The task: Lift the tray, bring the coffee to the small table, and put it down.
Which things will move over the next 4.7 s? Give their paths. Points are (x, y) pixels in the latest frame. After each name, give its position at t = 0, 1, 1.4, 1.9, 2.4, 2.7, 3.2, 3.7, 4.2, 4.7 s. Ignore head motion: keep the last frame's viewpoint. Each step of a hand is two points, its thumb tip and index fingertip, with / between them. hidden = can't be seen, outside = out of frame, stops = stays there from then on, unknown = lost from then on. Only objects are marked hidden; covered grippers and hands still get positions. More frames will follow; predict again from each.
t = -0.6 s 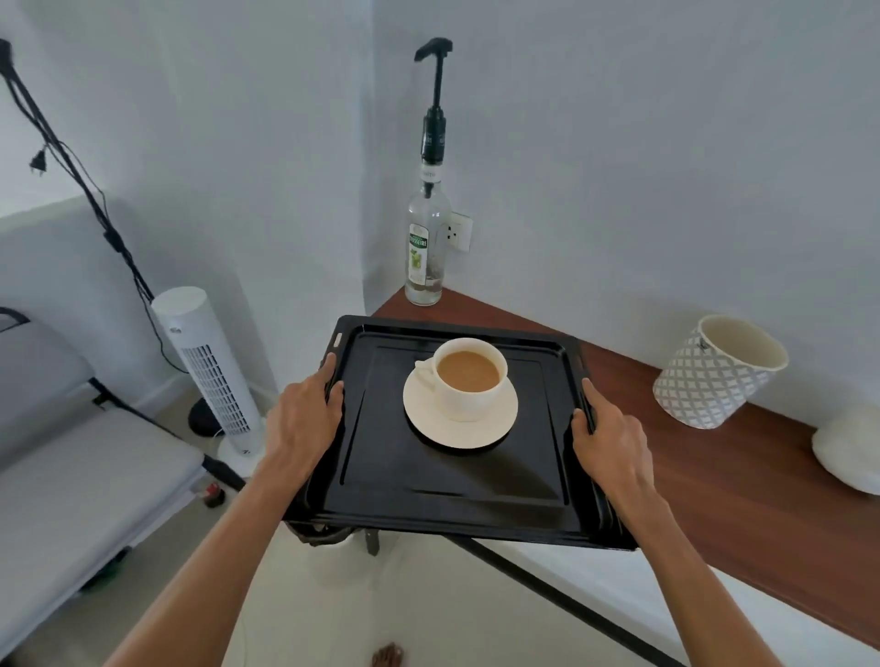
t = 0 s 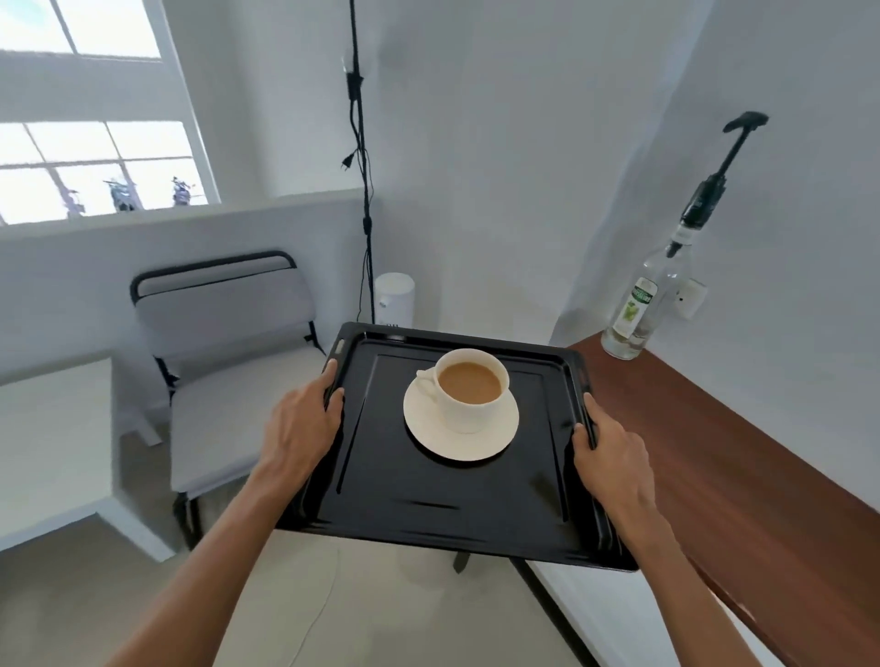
black rectangular tray: (458, 441) (88, 379) outside outside outside outside outside outside outside outside
white coffee cup with saucer: (465, 399) (80, 345) outside outside outside outside outside outside outside outside
left hand: (337, 387)/(329, 358) outside outside outside outside outside outside outside outside outside
right hand: (583, 425)/(589, 389) (206, 317)/(209, 294) (109, 299)/(111, 279) (23, 305)/(26, 287) outside (4, 350)/(13, 331) (41, 397)/(49, 380) (55, 412)/(61, 396) (59, 417)/(68, 401) (65, 414)/(71, 398)

